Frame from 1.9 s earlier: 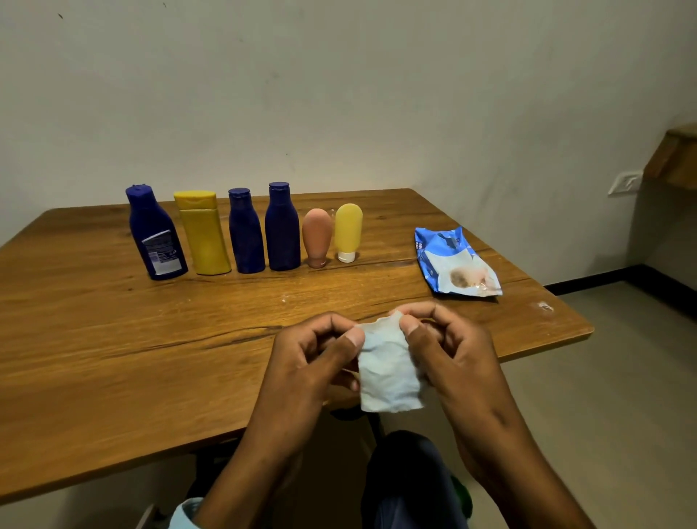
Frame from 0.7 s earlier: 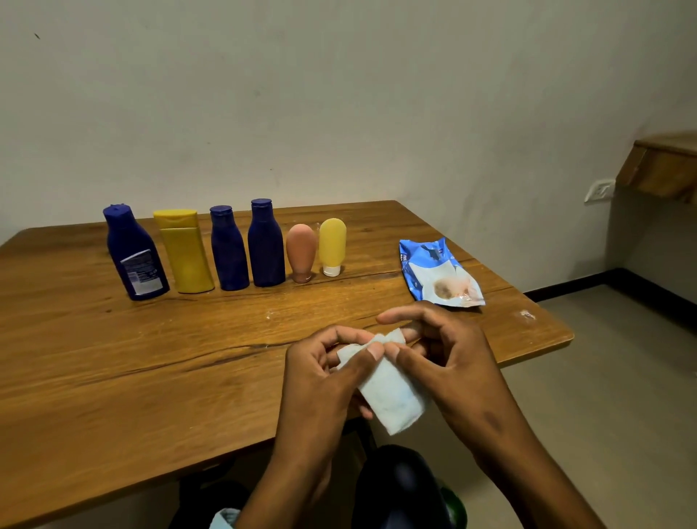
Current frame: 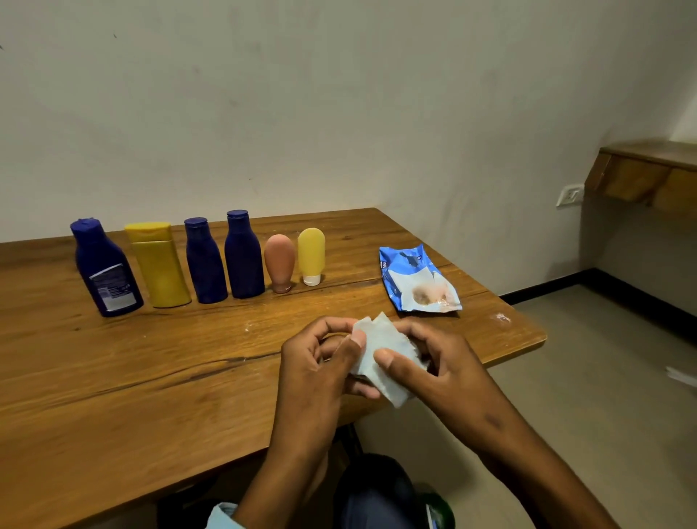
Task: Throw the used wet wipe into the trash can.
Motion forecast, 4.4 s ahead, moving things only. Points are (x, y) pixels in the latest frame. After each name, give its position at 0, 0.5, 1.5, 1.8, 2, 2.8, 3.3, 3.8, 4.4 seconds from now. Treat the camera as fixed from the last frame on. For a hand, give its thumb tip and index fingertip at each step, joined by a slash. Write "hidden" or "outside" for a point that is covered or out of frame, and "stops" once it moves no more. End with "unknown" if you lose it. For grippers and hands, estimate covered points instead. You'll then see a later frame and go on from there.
white wet wipe: (387, 358) (402, 353) (437, 258) (426, 256) (419, 259) (419, 264) (414, 246) (331, 339) (324, 338)
left hand: (359, 330)/(364, 324) (390, 336)/(383, 316) (409, 274)/(422, 259) (407, 272)/(418, 269) (408, 274)/(417, 272) (409, 273)/(417, 268) (408, 260)/(405, 233) (330, 325)/(333, 298) (284, 240)/(289, 227)
right hand: (381, 350)/(372, 329) (406, 349)/(410, 335) (443, 253)/(433, 230) (435, 246)/(425, 231) (425, 257)/(415, 244) (416, 264)/(415, 250) (425, 239)/(417, 229) (333, 301)/(330, 296) (303, 260)/(312, 236)

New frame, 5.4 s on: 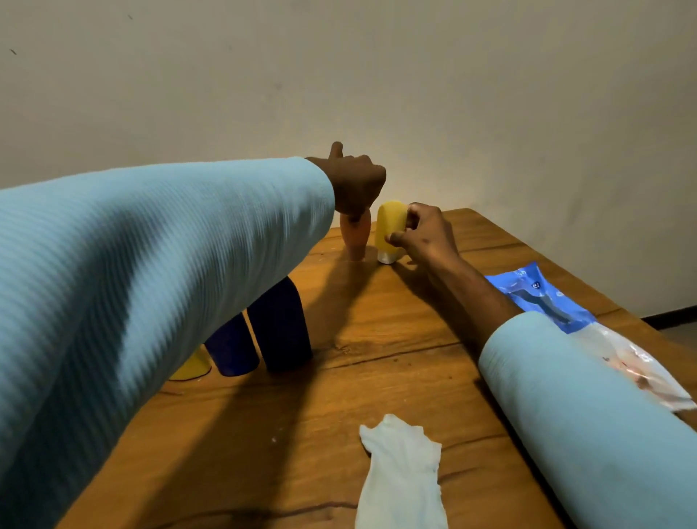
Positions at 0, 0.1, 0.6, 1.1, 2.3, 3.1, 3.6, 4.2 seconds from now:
taller plain blue bottle: (279, 322) (279, 322) (279, 322) (279, 322) (278, 225) (314, 228) stops
shorter plain blue bottle: (231, 346) (231, 346) (231, 346) (231, 346) (242, 258) (273, 233) (256, 231) (256, 231)
large flat yellow bottle: (193, 365) (193, 365) (193, 365) (193, 365) (193, 365) (193, 365) (193, 365) (173, 321)
left hand: (355, 212)/(362, 200) (357, 211)/(363, 203) (355, 220)/(358, 207) (353, 214)/(363, 199) (221, 231)/(233, 211) (271, 205)/(274, 191) (225, 174)/(236, 160) (59, 335)/(82, 293)
right hand: (387, 233)/(400, 213) (387, 233)/(400, 214) (388, 241)/(392, 220) (393, 233)/(406, 209) (281, 182)/(274, 162) (310, 192)/(309, 179) (275, 190)/(277, 154) (127, 301)/(142, 265)

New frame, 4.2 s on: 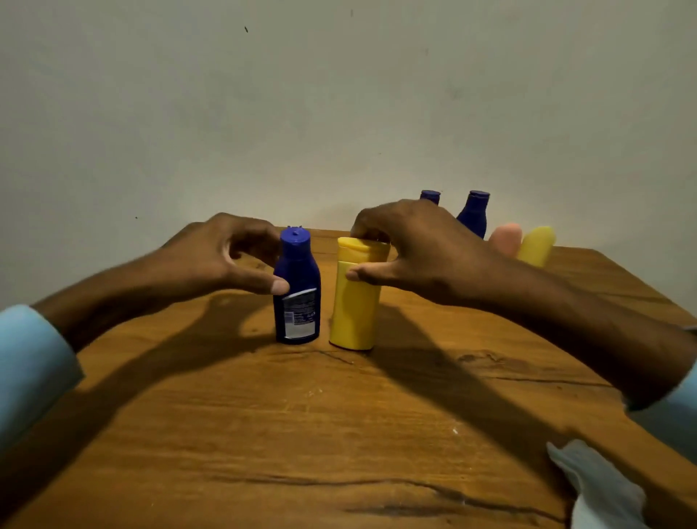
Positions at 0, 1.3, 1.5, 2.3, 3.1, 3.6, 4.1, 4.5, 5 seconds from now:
white wet wipe: (601, 490) (601, 490) (601, 490) (601, 490) (606, 525) (521, 445) (380, 314) hidden hidden
large flat yellow bottle: (357, 294) (384, 224) stops
blue bottle with white label: (296, 288) (339, 219) stops
left hand: (294, 284)/(296, 250) (323, 221)/(332, 207) (321, 225)/(330, 207) (489, 408)/(491, 333) (631, 523)/(628, 498) unknown
right hand: (346, 268)/(349, 237) (377, 199)/(382, 182) (378, 200)/(384, 182) (640, 467)/(612, 395) outside unknown

